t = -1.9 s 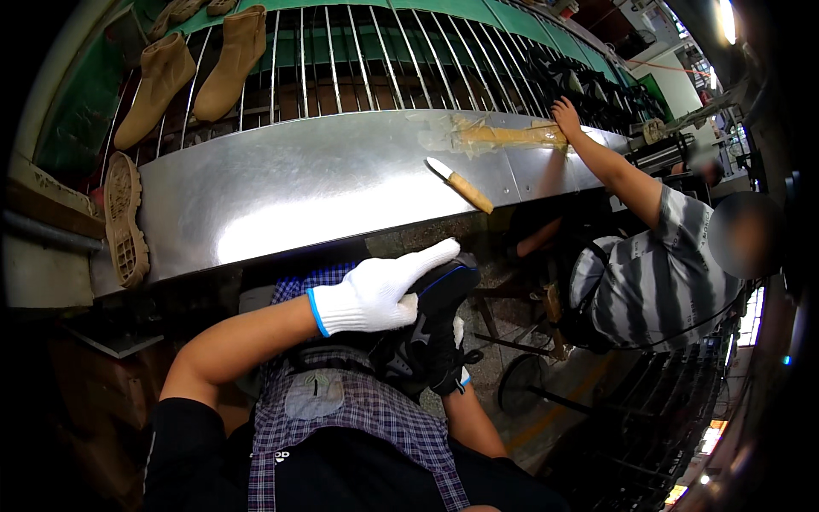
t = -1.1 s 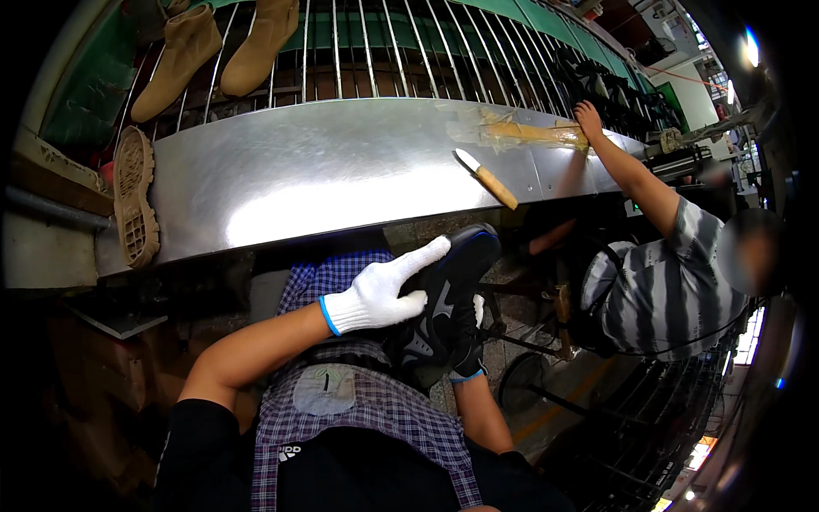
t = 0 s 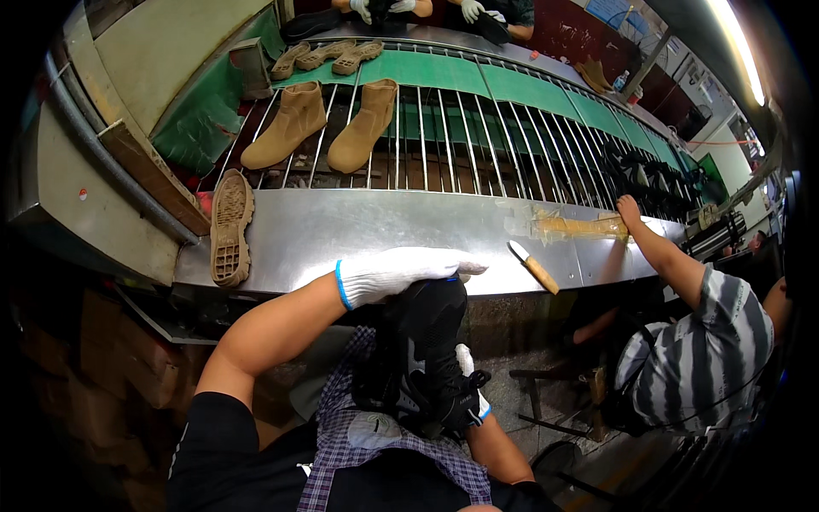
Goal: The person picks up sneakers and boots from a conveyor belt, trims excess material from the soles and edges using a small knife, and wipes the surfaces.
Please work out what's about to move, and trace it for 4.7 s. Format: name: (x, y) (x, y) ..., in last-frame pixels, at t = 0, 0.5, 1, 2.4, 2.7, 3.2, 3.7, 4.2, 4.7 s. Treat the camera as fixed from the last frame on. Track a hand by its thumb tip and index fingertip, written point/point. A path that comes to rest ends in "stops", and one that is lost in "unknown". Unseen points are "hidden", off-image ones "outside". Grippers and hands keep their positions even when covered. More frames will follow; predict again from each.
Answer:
black sneaker with grey pattern: (429, 352) (439, 338) (393, 350) (394, 356) (392, 358) (396, 351) (396, 341) (401, 347) (393, 350)
left hand: (459, 270)/(481, 265) (422, 320)/(439, 245) (392, 311)/(400, 263) (420, 263)/(416, 264) (422, 264)/(420, 261) (428, 265)/(423, 258) (369, 243)/(387, 243) (374, 236)/(398, 218) (375, 243)/(393, 234)
right hand: (456, 345)/(419, 340) (453, 343)/(427, 331) (439, 389)/(450, 342) (426, 302)/(426, 273) (423, 328)/(430, 282) (421, 348)/(435, 313) (439, 353)/(442, 311) (431, 271)/(414, 254) (425, 300)/(422, 281)

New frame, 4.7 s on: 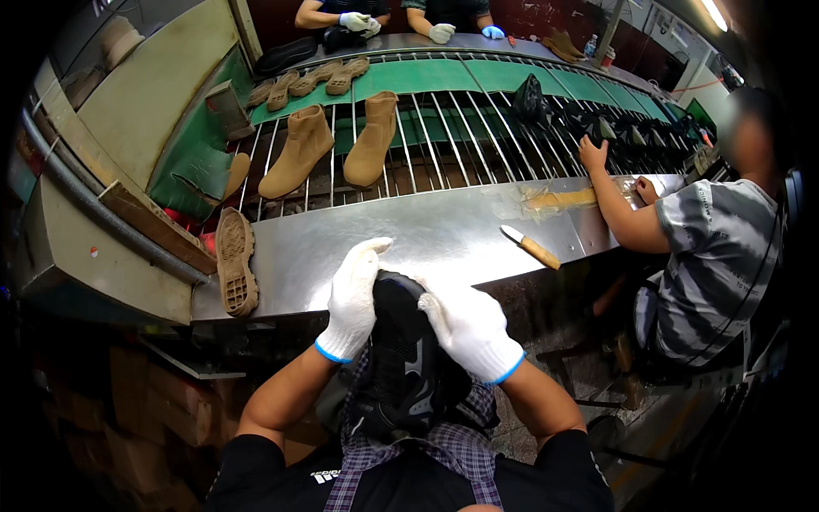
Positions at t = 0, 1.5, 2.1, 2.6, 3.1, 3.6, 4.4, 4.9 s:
black sneaker with grey pattern: (403, 352) (413, 315) (445, 336) (437, 360) (445, 341) (451, 331) (455, 328) (465, 345)
left hand: (369, 254)/(386, 241) (366, 322)/(373, 288) (421, 366)/(415, 309) (417, 264)/(421, 293) (447, 398)/(436, 343) (460, 382)/(446, 324) (475, 356)/(442, 323) (419, 390)/(405, 375)
right hand: (425, 300)/(420, 281) (527, 318)/(472, 291) (449, 331)/(449, 302) (481, 397)/(462, 366) (448, 397)/(461, 344) (462, 395)/(470, 334) (473, 370)/(475, 323) (458, 397)/(450, 353)

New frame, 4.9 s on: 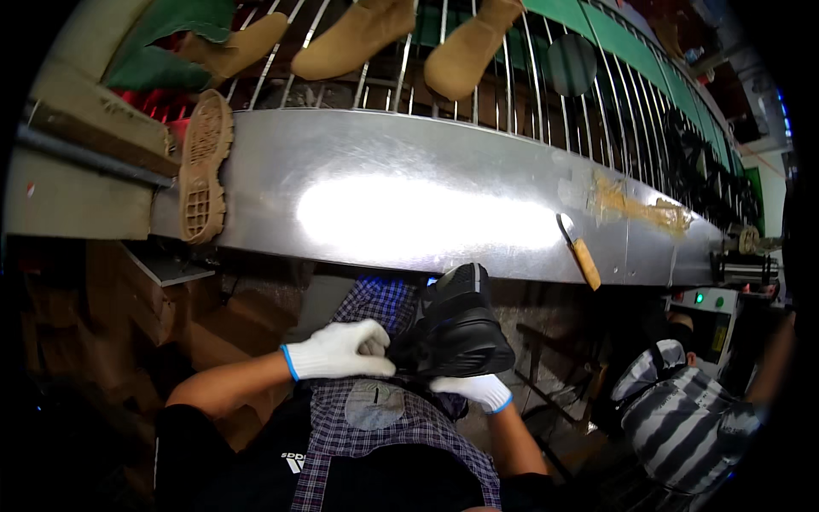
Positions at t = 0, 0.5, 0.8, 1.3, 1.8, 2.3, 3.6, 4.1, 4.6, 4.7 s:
black sneaker with grey pattern: (458, 330) (440, 173) (415, 192) (427, 201) (427, 193) (431, 191) (430, 178) (422, 190) (402, 182) (402, 180)
small knife with wooden handle: (580, 253) (553, 248) (533, 245) (488, 237) (446, 200) (485, 194) (371, 257) (493, 189) (569, 237) (580, 245)
left hand: (392, 371)/(381, 341) (345, 120)/(355, 119) (378, 272)/(338, 245) (398, 259)/(328, 187) (393, 251)/(343, 158) (390, 251)/(346, 152) (376, 232)/(352, 154) (376, 240)/(350, 152) (330, 223)/(283, 152) (336, 233)/(303, 174)
right hand: (431, 390)/(439, 330) (523, 191)/(513, 166) (590, 249)/(594, 230) (477, 252)/(492, 222) (438, 211)/(459, 217) (464, 206)/(494, 196) (371, 263)/(405, 254) (483, 188)/(509, 185) (525, 209)/(556, 158) (484, 190)/(508, 125)

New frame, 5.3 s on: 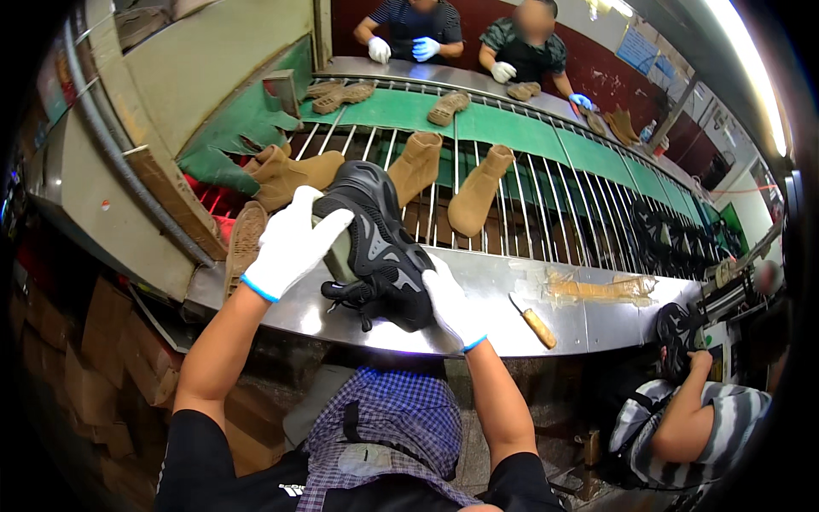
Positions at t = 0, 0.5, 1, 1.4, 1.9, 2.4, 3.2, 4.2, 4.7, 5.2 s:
black sneaker with grey pattern: (374, 250) (384, 251) (494, 318) (479, 374) (441, 365) (391, 278) (400, 296) (404, 298) (409, 298) (414, 297)
small knife with wooden handle: (534, 323) (534, 323) (534, 323) (534, 323) (534, 323) (520, 309) (451, 298) (453, 300) (451, 292) (473, 298)
left hand: (346, 218)/(320, 202) (363, 239)/(337, 199) (482, 381)/(490, 322) (474, 433)/(502, 412) (419, 429)/(444, 423) (376, 276)/(386, 229) (394, 317)/(396, 263) (393, 315)/(404, 276) (400, 313)/(426, 267) (403, 317)/(429, 275)
right hand: (426, 274)/(420, 258) (428, 242)/(425, 226) (535, 340)/(575, 297) (530, 411)/(556, 383) (476, 412)/(464, 369) (517, 318)/(525, 298) (446, 308)/(464, 303) (445, 309)/(454, 311) (447, 298)/(447, 307) (463, 309)/(477, 312)

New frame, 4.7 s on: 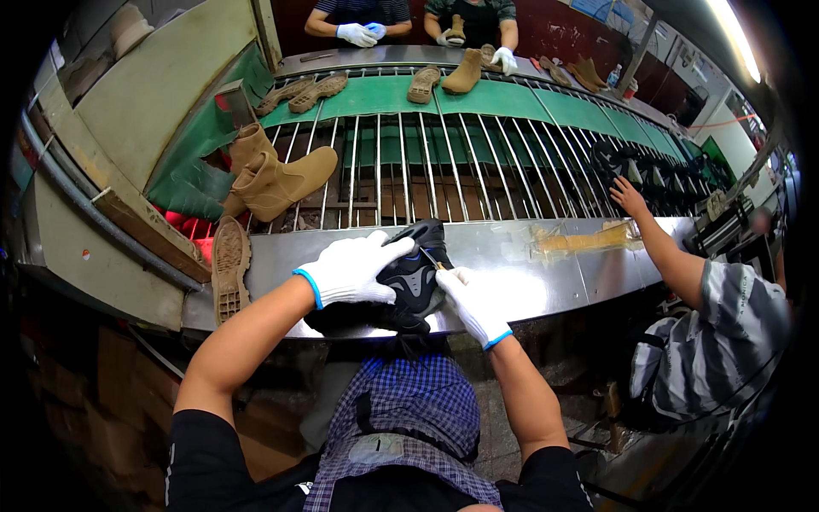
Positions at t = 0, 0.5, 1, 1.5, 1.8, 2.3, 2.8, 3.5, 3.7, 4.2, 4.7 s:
black sneaker with grey pattern: (397, 282) (403, 279) (410, 279) (408, 296) (381, 303) (374, 370) (377, 356) (363, 360) (366, 362) (391, 338) (398, 322)
small knife with wooden handle: (439, 268) (462, 270) (456, 266) (510, 276) (529, 264) stops
left hand: (390, 299)/(408, 248) (394, 302)/(412, 255) (419, 298)/(410, 258) (396, 309)/(397, 270) (331, 317)/(306, 285) (368, 277)/(364, 281) (371, 283)/(371, 281) (336, 285)/(349, 283) (336, 284)/(350, 284) (352, 266)/(355, 260) (344, 292)/(345, 282)
right hand: (436, 275)/(438, 283) (454, 282)/(469, 283) (455, 281)/(466, 280) (493, 288)/(506, 279) (465, 251)/(474, 236) (411, 407)/(422, 383) (400, 366)/(402, 344) (385, 388)/(403, 346) (405, 428)/(416, 387) (437, 357)/(374, 354) (440, 348)/(395, 339)

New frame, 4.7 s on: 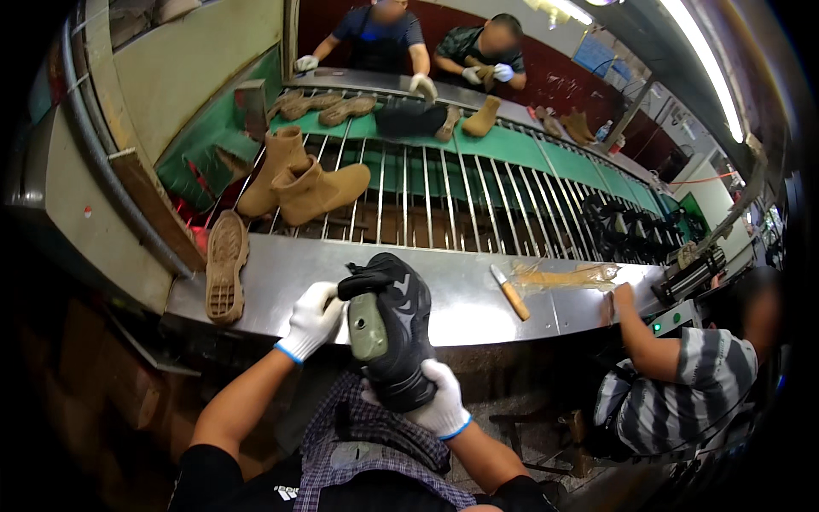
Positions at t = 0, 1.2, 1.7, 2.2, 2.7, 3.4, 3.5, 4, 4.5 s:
black sneaker with grey pattern: (390, 330) (546, 202) (546, 202) (546, 202) (546, 202) hidden hidden hidden hidden
tan suede boot upper: (319, 191) (320, 191) (368, 238) (396, 335) (432, 387) (447, 375) (450, 370) (431, 357) (433, 365)
tan rubber sole: (225, 266) (225, 266) (225, 266) (225, 266) (234, 276) (335, 312) (342, 316) (349, 331) (359, 334)
left hand: (336, 299)/(339, 290) (302, 201)/(290, 190) (350, 245)/(340, 227) (400, 375)/(377, 340) (249, 221)/(234, 209) (312, 241)/(328, 244) (317, 240)/(332, 244) (322, 253)/(337, 257) (334, 264)/(350, 264)
right hand: (429, 356)/(385, 347) (416, 270)/(416, 267) (415, 266)/(420, 262) (434, 359)/(403, 357) (464, 375)/(430, 374) (480, 352)/(435, 347) (497, 356)/(446, 343) (452, 348)/(431, 343) (457, 361)/(431, 356)

